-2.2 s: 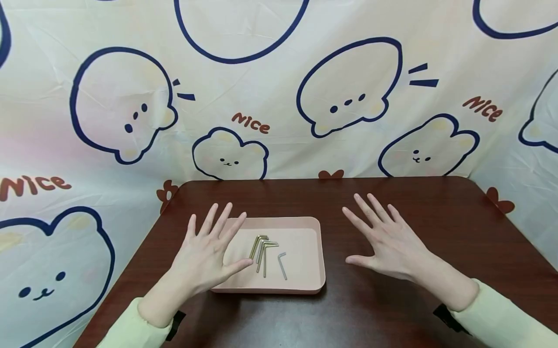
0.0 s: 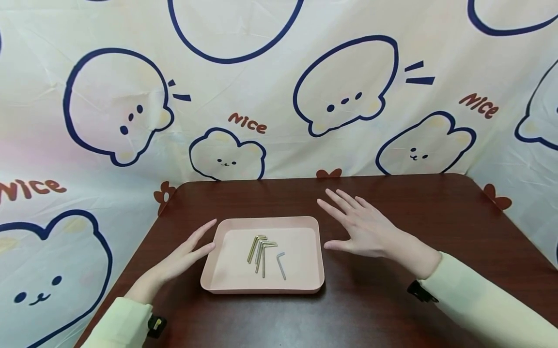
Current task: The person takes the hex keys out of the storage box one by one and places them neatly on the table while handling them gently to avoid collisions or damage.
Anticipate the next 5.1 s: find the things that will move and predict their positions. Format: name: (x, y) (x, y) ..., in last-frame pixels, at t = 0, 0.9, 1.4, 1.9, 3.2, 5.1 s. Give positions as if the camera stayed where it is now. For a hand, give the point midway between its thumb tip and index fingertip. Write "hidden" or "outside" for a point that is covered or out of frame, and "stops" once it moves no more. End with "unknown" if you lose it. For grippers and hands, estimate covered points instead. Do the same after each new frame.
left hand: (210, 232) (217, 251) stops
right hand: (315, 221) (307, 219) (296, 219) (288, 219) (270, 252) (275, 258)

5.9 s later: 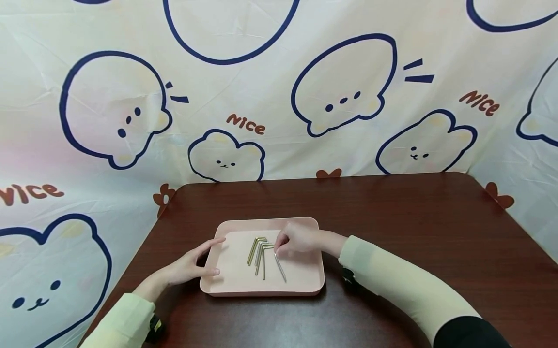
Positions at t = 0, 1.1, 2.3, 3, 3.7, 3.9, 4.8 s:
small silver hex key: (280, 268) (298, 234) (328, 221) (336, 231) (335, 235) stops
right hand: (271, 254) (290, 222) (322, 212) (329, 222) (328, 226) stops

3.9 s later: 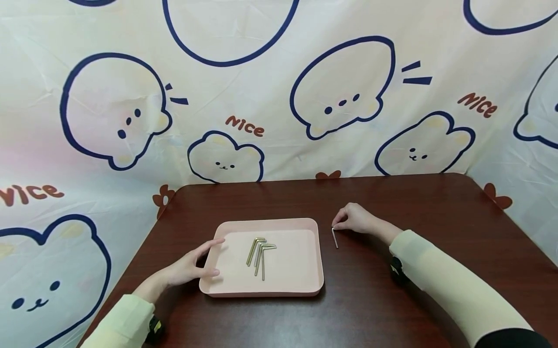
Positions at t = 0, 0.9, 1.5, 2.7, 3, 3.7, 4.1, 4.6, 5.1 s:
right hand: (328, 228) (326, 228) (313, 219) (269, 229) (261, 236) (260, 251) stops

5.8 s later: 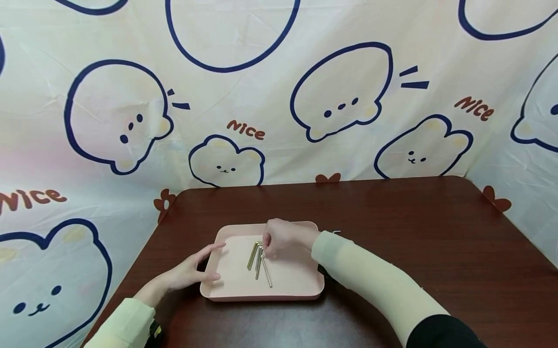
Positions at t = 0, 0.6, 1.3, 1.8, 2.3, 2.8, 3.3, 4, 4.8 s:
long brass-toned hex key: (267, 270) (267, 267) (272, 261) (275, 256) (283, 250) (293, 240) (309, 223) (330, 220) (343, 228)
right hand: (262, 254) (261, 250) (265, 242) (268, 236) (275, 229) (286, 220) (304, 206) (326, 206) (340, 214)

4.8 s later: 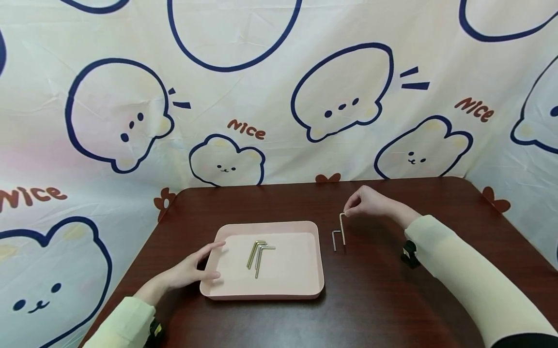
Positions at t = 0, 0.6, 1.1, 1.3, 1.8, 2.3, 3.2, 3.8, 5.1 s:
long brass-toned hex key: (343, 228) (346, 240) stops
right hand: (340, 214) (343, 226) (341, 229) (341, 229) (342, 230) (341, 230) (337, 218) (326, 210) (282, 215)

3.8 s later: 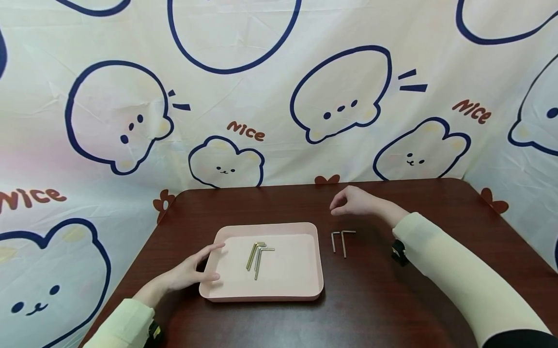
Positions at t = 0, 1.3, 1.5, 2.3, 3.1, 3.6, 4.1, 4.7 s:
right hand: (325, 212) (281, 216) (275, 218) (261, 233) (261, 244) (261, 248) (260, 253) (257, 256)

